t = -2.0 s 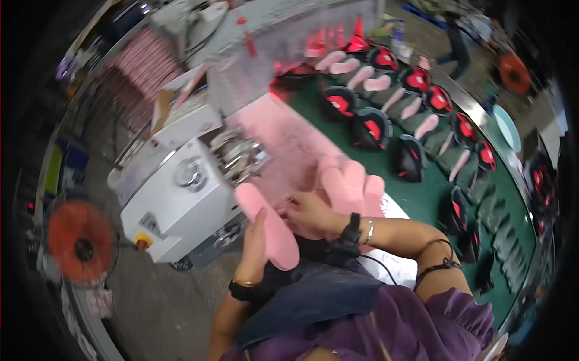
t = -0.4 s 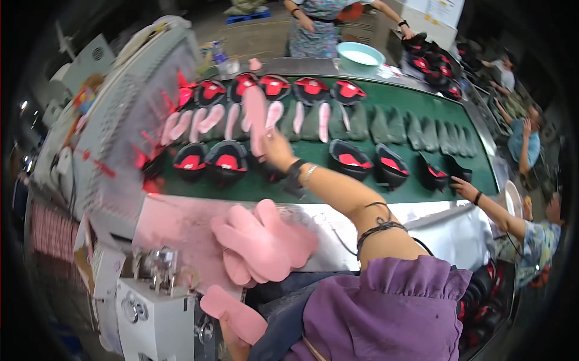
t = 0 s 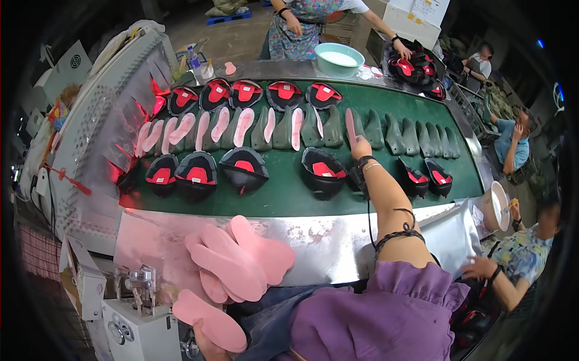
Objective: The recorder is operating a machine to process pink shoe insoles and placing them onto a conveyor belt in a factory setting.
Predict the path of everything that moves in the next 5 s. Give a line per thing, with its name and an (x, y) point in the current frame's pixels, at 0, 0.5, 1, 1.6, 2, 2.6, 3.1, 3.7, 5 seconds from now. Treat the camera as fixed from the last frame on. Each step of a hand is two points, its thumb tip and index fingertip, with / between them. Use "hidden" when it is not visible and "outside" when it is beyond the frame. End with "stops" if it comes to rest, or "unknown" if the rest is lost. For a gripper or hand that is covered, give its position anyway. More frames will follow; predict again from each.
stack of pink insoles: (209, 320) (205, 314) (228, 334) (224, 333) (223, 342) (217, 327) (222, 329) (230, 340) (232, 342)
pink insole: (350, 128) (325, 132) stops
pink insole: hidden hidden (164, 310) (128, 301) (121, 268) (351, 119) (364, 127) stops
pink insole: hidden hidden hidden hidden hidden hidden hidden (196, 286) (199, 165)
left hand: (197, 319)/(205, 312) (199, 317)/(205, 308) (210, 331)/(226, 321) (206, 331)/(214, 322) (209, 342)/(212, 333) (204, 325)/(209, 315) (213, 328)/(218, 319) (207, 337)/(225, 324) (219, 344)/(225, 332)
right hand: (355, 143)/(355, 139) (218, 196)/(224, 203) (178, 270)/(182, 264) (166, 252)/(166, 243) (151, 253)/(158, 252) (356, 136)/(358, 131) (252, 160)/(255, 165) (195, 278)/(190, 268) (209, 175)/(210, 178)

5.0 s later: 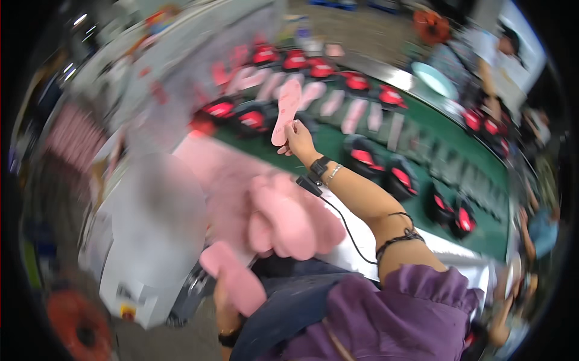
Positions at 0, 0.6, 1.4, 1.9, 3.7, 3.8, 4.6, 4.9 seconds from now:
stack of pink insoles: (233, 278) (244, 268) (243, 279) (247, 279) (244, 263) (233, 264) (251, 292) (252, 289)
pink insole: (286, 111) (434, 153) hidden hidden (418, 143) stops
pink insole: hidden hidden (240, 224) (193, 180) (442, 158) stops
pink insole: hidden hidden hidden hidden hidden (237, 238) (205, 198) (215, 216)
left hand: (221, 274)/(232, 266) (237, 265)/(245, 260) (229, 267)/(246, 263) (235, 272)/(244, 267) (240, 271)/(243, 260) (232, 257)/(236, 251) (234, 283)/(256, 279) (237, 281)/(254, 276)
right hand: (287, 125)/(285, 128) (430, 167)/(432, 165) (236, 211)/(241, 205) (232, 186)/(232, 180) (295, 176)/(292, 172) (248, 242)/(249, 236) (231, 199)/(228, 187) (229, 191)/(233, 186)

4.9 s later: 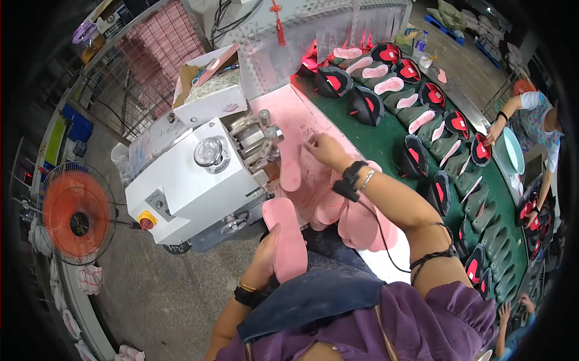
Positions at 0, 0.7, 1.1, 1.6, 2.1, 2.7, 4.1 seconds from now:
stack of pink insoles: (286, 239) (279, 227) (289, 221) (297, 220) (293, 237) (286, 249) (292, 233)
pink insole: (290, 158) (463, 142) (495, 225) (510, 218) stops
pink insole: hidden hidden hidden hidden (324, 196) (294, 129) (494, 235)
left hand: (278, 226)/(294, 228) (271, 229)/(280, 223) (284, 217)/(293, 215) (289, 220)/(297, 217) (290, 222)/(303, 224) (278, 235)/(295, 238) (289, 226)/(296, 223)
right hand: (306, 145)/(310, 143) (439, 152)/(438, 154) (483, 236)/(484, 236) (465, 180)/(466, 178) (316, 185)/(321, 175) (315, 153)/(317, 142) (492, 243)/(492, 243)

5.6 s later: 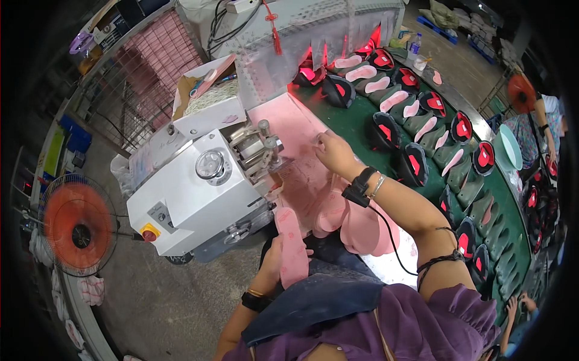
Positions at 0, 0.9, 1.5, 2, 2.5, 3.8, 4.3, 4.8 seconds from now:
stack of pink insoles: (291, 247) (284, 241) (289, 241) (297, 241) (293, 236) (287, 270) (294, 253) (306, 250)
pink insole: (297, 144) (488, 176) (497, 217) (503, 219) stops
pink insole: hidden hidden hidden hidden (312, 210) (312, 130) (485, 185) (498, 235)
left hand: (283, 235)/(302, 237) (278, 228)/(290, 231) (282, 230)/(292, 229) (291, 233)/(300, 232) (297, 238)/(297, 225) (281, 258)/(291, 254) (289, 242)/(299, 239) (304, 243)/(312, 242)
right hand: (315, 150)/(318, 141) (471, 186)/(472, 185) (486, 225)/(487, 225) (477, 197)/(480, 193) (317, 215)/(319, 212) (299, 146)/(303, 150) (475, 196)/(479, 192) (492, 244)/(494, 242)

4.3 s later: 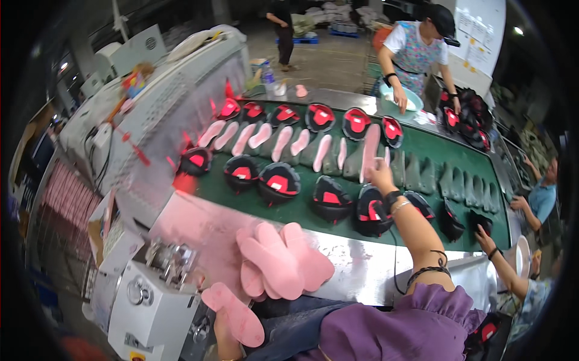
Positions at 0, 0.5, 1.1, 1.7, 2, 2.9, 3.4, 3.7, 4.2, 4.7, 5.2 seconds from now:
stack of pink insoles: (233, 314) (239, 307) (219, 308) (249, 329) (253, 328) (246, 329) (247, 320) (249, 315) (254, 311) (255, 335) (258, 333)
pink insole: (370, 153) (424, 176) (412, 175) stops
pink insole: hidden hidden hidden (206, 257) (194, 237) (334, 154) (437, 176) (428, 171) stops
pink insole: hidden hidden hidden hidden hidden hidden hidden hidden (252, 291) (212, 285) (205, 284)
left hand: (222, 307)/(231, 301) (232, 303)/(241, 299) (212, 300)/(218, 293) (228, 322)/(256, 313) (231, 323)/(260, 313) (232, 322)/(253, 315) (228, 307)/(242, 305) (230, 303)/(244, 299) (229, 298)/(245, 293) (232, 327)/(257, 323) (236, 325)/(263, 318)
right hand: (370, 168)/(373, 162) (425, 186)/(426, 183) (224, 294)/(226, 290) (207, 249)/(206, 237) (217, 238)/(214, 228) (333, 167)/(336, 167) (435, 196)/(437, 190) (425, 187)/(430, 181) (257, 284)/(260, 282) (218, 259)/(223, 253) (225, 243)/(225, 234)

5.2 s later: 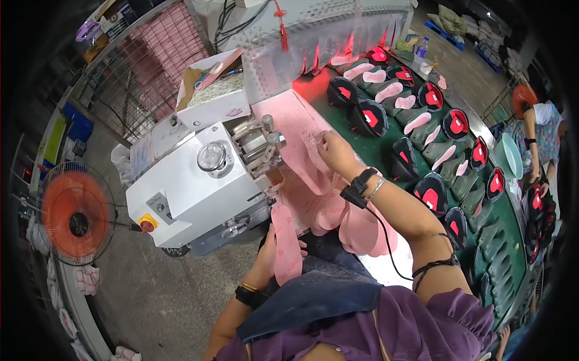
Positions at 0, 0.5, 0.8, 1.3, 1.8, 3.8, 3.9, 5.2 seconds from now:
stack of pink insoles: (286, 244) (275, 249) (277, 236) (285, 220) hidden hidden hidden hidden
pink insole: (303, 162) (334, 104) (462, 153) (492, 235) (495, 239) (495, 239) (495, 239) hidden
pink insole: hidden hidden hidden hidden (297, 225) (494, 211) (494, 219) hidden
left hand: (272, 224)/(299, 233) (261, 228)/(288, 235) (269, 216)/(277, 213) (276, 195)/(291, 198) (296, 201)/(304, 196) (288, 247)/(287, 233) (284, 243)/(286, 229) (337, 225)/(337, 216)
right hand: (315, 148)/(319, 141) (310, 126)/(312, 130) (443, 165)/(444, 166) (486, 244)/(489, 243) (338, 194)/(337, 187) (487, 216)/(488, 216) (490, 229)/(492, 229) (362, 230)/(371, 223)

